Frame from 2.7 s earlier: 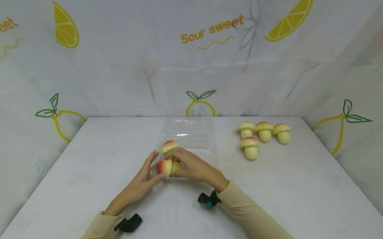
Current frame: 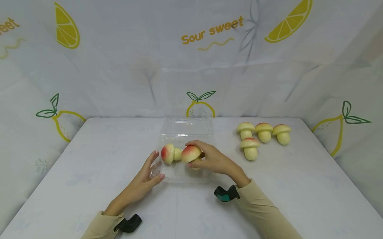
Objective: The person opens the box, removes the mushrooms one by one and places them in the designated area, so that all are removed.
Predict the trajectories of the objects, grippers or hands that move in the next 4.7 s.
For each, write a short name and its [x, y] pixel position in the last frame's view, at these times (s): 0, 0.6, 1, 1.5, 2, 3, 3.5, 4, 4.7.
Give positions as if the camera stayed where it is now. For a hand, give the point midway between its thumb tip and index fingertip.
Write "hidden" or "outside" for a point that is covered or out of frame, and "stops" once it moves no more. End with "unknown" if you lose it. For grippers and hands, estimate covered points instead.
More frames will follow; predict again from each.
red-capped yellow toy mushroom: [192, 155] [200, 151] [207, 148] [219, 145] [232, 143] [251, 139] [266, 138] [271, 139] [273, 142]
right hand: [191, 156] [198, 152] [206, 149] [218, 145] [232, 144] [252, 138] [267, 134] [273, 136] [274, 140]

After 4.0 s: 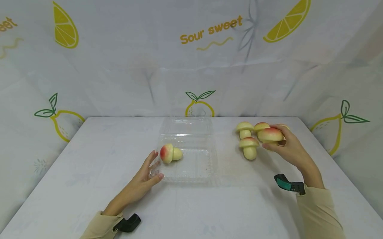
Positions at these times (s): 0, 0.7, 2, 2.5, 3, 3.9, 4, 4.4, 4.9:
red-capped yellow toy mushroom: [270, 138] [272, 142] [269, 147] stops
right hand: [272, 135] [273, 139] [273, 143] [273, 143] [273, 143] [276, 141] [276, 141] [273, 138] [263, 138]

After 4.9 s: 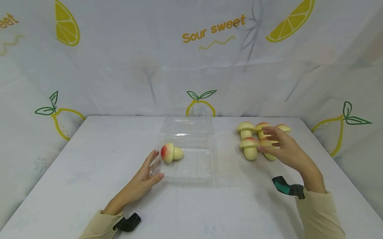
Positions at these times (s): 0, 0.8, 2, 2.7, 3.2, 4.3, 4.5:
right hand: [265, 138] [247, 143] [217, 149] [202, 152] [190, 155] [177, 156] [175, 156]

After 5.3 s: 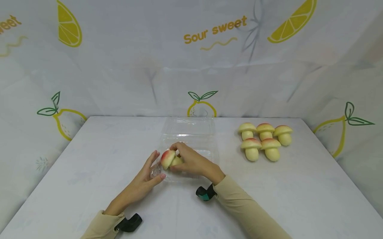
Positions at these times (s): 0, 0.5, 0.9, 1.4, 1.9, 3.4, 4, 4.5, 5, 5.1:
red-capped yellow toy mushroom: [171, 160] [169, 164] [169, 165] [175, 162] [188, 157] [231, 146] [255, 138] [265, 136] [281, 134] [283, 135]
right hand: [174, 160] [168, 166] [168, 167] [175, 162] [187, 157] [230, 146] [254, 136] [265, 134] [281, 132] [284, 132]

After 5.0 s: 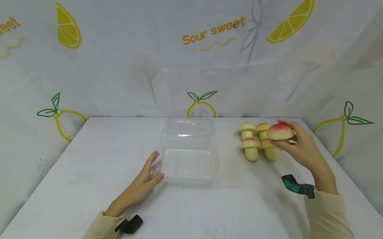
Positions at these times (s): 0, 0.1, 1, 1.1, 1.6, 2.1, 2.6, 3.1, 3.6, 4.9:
red-capped yellow toy mushroom: [280, 134] [283, 135] [295, 141] [295, 142] [295, 146] [294, 148] [293, 150] stops
right hand: [281, 131] [283, 131] [297, 136] [297, 137] [298, 141] [297, 144] [298, 145] [296, 145] stops

